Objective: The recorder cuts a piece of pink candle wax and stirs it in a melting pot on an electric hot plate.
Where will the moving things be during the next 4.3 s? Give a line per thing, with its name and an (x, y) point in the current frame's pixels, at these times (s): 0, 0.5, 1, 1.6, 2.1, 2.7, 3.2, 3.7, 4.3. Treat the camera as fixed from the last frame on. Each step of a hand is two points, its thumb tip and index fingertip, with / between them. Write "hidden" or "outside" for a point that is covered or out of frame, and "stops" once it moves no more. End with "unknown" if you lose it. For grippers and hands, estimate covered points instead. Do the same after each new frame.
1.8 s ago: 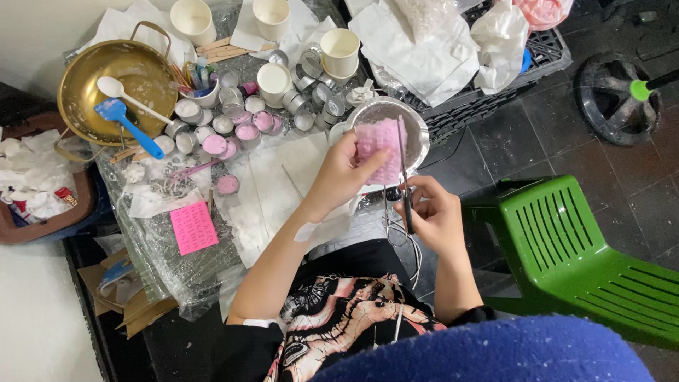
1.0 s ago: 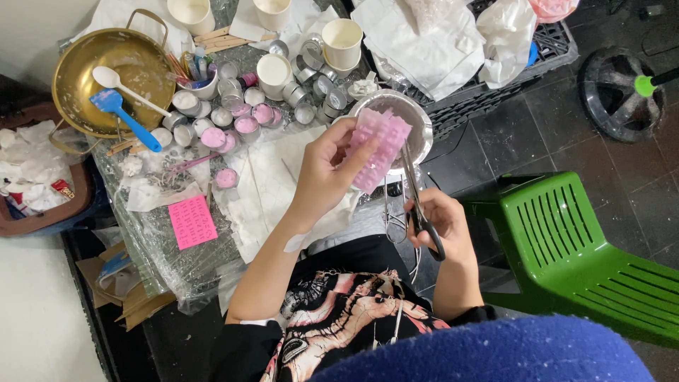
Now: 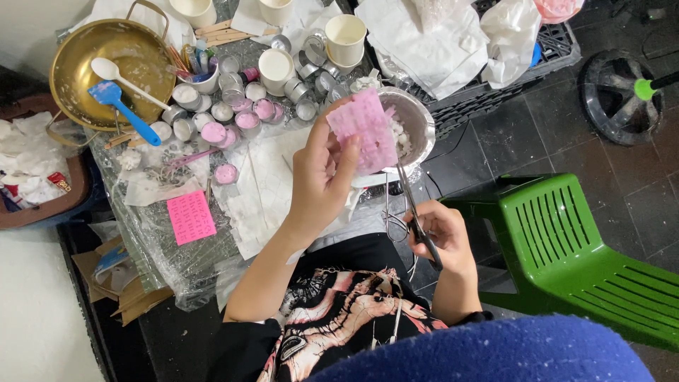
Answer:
pink wax sheet: (364, 132) (376, 134) (383, 137) (398, 157) (391, 148) (398, 156) (394, 148) (390, 134) (396, 127)
black-handled scissors: (414, 215) (413, 216) (411, 212) (414, 213) (411, 210) (417, 208) (420, 210) (418, 207) (421, 196)
left hand: (356, 140)/(351, 102) (359, 145)/(365, 113) (365, 151)/(377, 125) (378, 164)/(388, 147) (372, 152)/(387, 150) (380, 156)/(385, 166) (379, 147)/(382, 122) (377, 140)/(378, 123) (385, 143)/(383, 123)
right hand: (414, 248)/(410, 218) (411, 248)/(410, 218) (408, 247)/(408, 217) (410, 254)/(409, 213) (408, 249)/(409, 214) (416, 247)/(412, 211) (424, 245)/(415, 209) (423, 240)/(414, 210) (427, 228)/(409, 192)

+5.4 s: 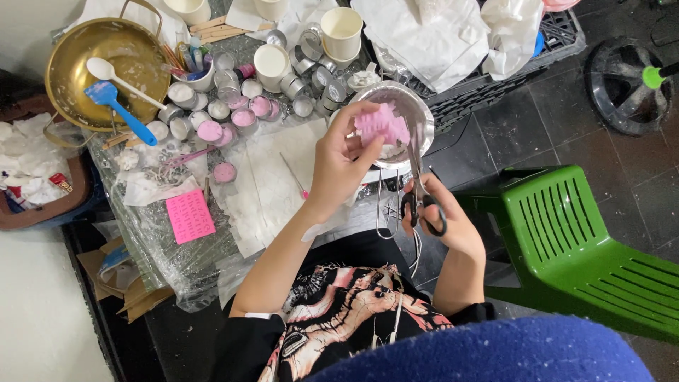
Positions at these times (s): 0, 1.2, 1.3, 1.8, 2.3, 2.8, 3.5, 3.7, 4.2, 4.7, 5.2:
pink wax sheet: (381, 126) (391, 131) (387, 131) (393, 144) (381, 118) (394, 131) (377, 122) stops
black-handled scissors: (418, 183) (411, 184) (411, 182) (411, 179) (413, 184) (412, 180) (430, 182) (449, 186) (395, 232) (296, 177) (299, 172)
left hand: (381, 140)/(375, 107) (391, 144)/(383, 124) (386, 137)/(381, 121) (391, 147)/(389, 135) (375, 121)/(368, 111) (390, 145)/(385, 129) (320, 105)/(325, 92) (286, 128)/(278, 110) (284, 186)/(281, 176) (268, 188)/(266, 170) (266, 185)/(261, 172)
right hand: (432, 211)/(407, 191) (407, 212)/(406, 190) (404, 207)/(410, 191) (404, 203)/(404, 186) (411, 219)/(403, 183) (397, 208)/(409, 187) (417, 206)/(422, 181) (434, 211)/(443, 182) (381, 252)/(387, 215) (300, 189)/(303, 168) (297, 189)/(308, 171)

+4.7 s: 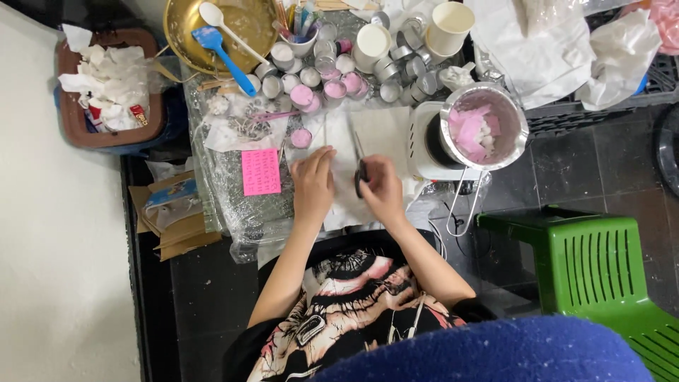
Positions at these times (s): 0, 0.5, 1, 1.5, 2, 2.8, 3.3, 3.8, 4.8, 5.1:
black-handled scissors: (361, 166) (364, 162) (354, 165) (293, 175) (302, 173) (293, 180) stops
blue spatula: (224, 57) (224, 57) (224, 57) (224, 57) (224, 57) (243, 67) (339, 120) (344, 161) (353, 173) (354, 174)
left hand: (329, 171)/(332, 152) (328, 167)/(328, 153) (369, 193)/(353, 166) (300, 201)/(282, 176) (308, 186)/(295, 168) (207, 98)/(204, 82) (306, 192)/(304, 178) (333, 194)/(334, 183) (328, 208)/(327, 195) (329, 210)/(327, 197)
right hand: (360, 179)/(369, 159) (357, 177)/(372, 163) (356, 188)/(362, 169) (366, 173)/(366, 166) (367, 172)/(366, 169) (355, 166)/(358, 151) (348, 125)/(340, 98) (369, 153)/(403, 114) (369, 157)/(365, 133) (373, 152)/(369, 135)

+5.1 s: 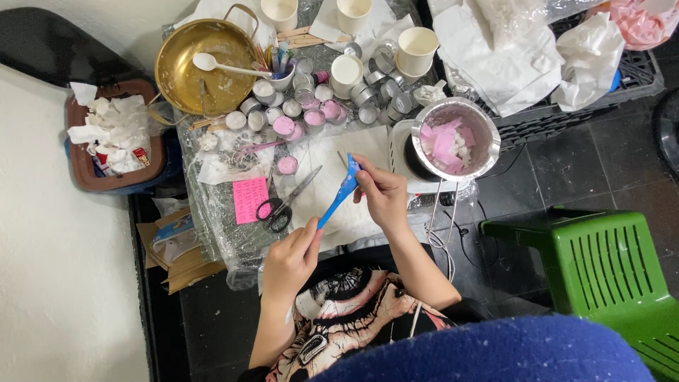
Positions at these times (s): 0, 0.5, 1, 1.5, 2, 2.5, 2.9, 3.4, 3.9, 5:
blue spatula: (339, 195) (347, 197) (408, 203) (443, 161) (438, 152) (440, 154) (441, 153) (437, 155) (446, 160) (434, 153)
left hand: (319, 231)/(316, 219) (324, 231)/(321, 218) (367, 226)/(369, 212) (406, 188)/(407, 173) (405, 178)/(404, 164) (410, 177)/(408, 163) (407, 180)/(408, 167) (404, 180)/(403, 168) (411, 188)/(415, 173) (398, 180)/(402, 165)
right hand: (357, 173)/(352, 157) (372, 168)/(362, 161) (459, 181)/(455, 174) (492, 147)/(495, 137) (523, 129)/(524, 120) (471, 154)/(491, 127) (472, 145)/(481, 144) (486, 140)/(486, 132) (473, 142)/(479, 132) (465, 145)/(473, 133)

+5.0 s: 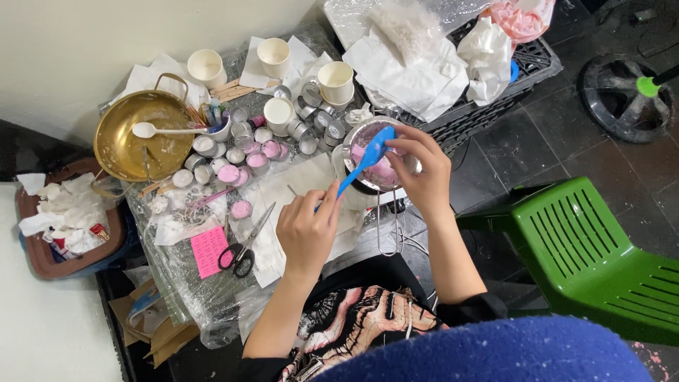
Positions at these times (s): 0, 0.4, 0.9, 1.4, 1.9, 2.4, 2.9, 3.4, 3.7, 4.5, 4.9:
blue spatula: (362, 167) (361, 170) (342, 177) (384, 174) (428, 153) (414, 155) (418, 163) (411, 175) (428, 163) (420, 161) (426, 161)
steel melting pot with wire handle: (383, 154) (383, 154) (383, 154) (383, 154) (394, 164) (386, 165) stops
left hand: (338, 197)/(337, 183) (336, 200)/(334, 186) (327, 207)/(321, 175) (388, 198)/(376, 142) (400, 228)/(418, 228) (347, 217)/(345, 186) (343, 210)/(342, 182) stops
right hand: (389, 153)/(391, 141) (400, 142)/(402, 138) (401, 152)/(397, 141) (383, 184)/(381, 155) (438, 152)/(432, 150) (421, 149)/(414, 154) (428, 161)/(422, 162) (417, 173)/(410, 176) (444, 165)/(439, 163) (432, 168)/(425, 162) (440, 139)/(432, 151)

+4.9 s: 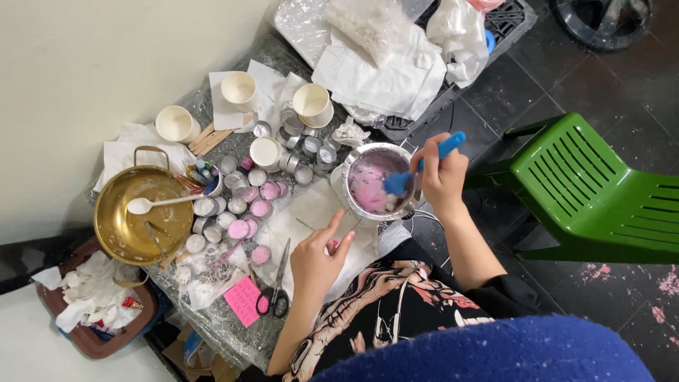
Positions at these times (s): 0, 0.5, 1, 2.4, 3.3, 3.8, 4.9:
blue spatula: (421, 166) (404, 180) (399, 182) (413, 178) (416, 207) (403, 178) (402, 181)
right hand: (430, 141)/(424, 152) (413, 184)/(409, 183) (397, 186)/(399, 185) (422, 177)/(417, 177) (429, 214)/(417, 205) (408, 183)/(404, 182) (426, 174)/(410, 175)

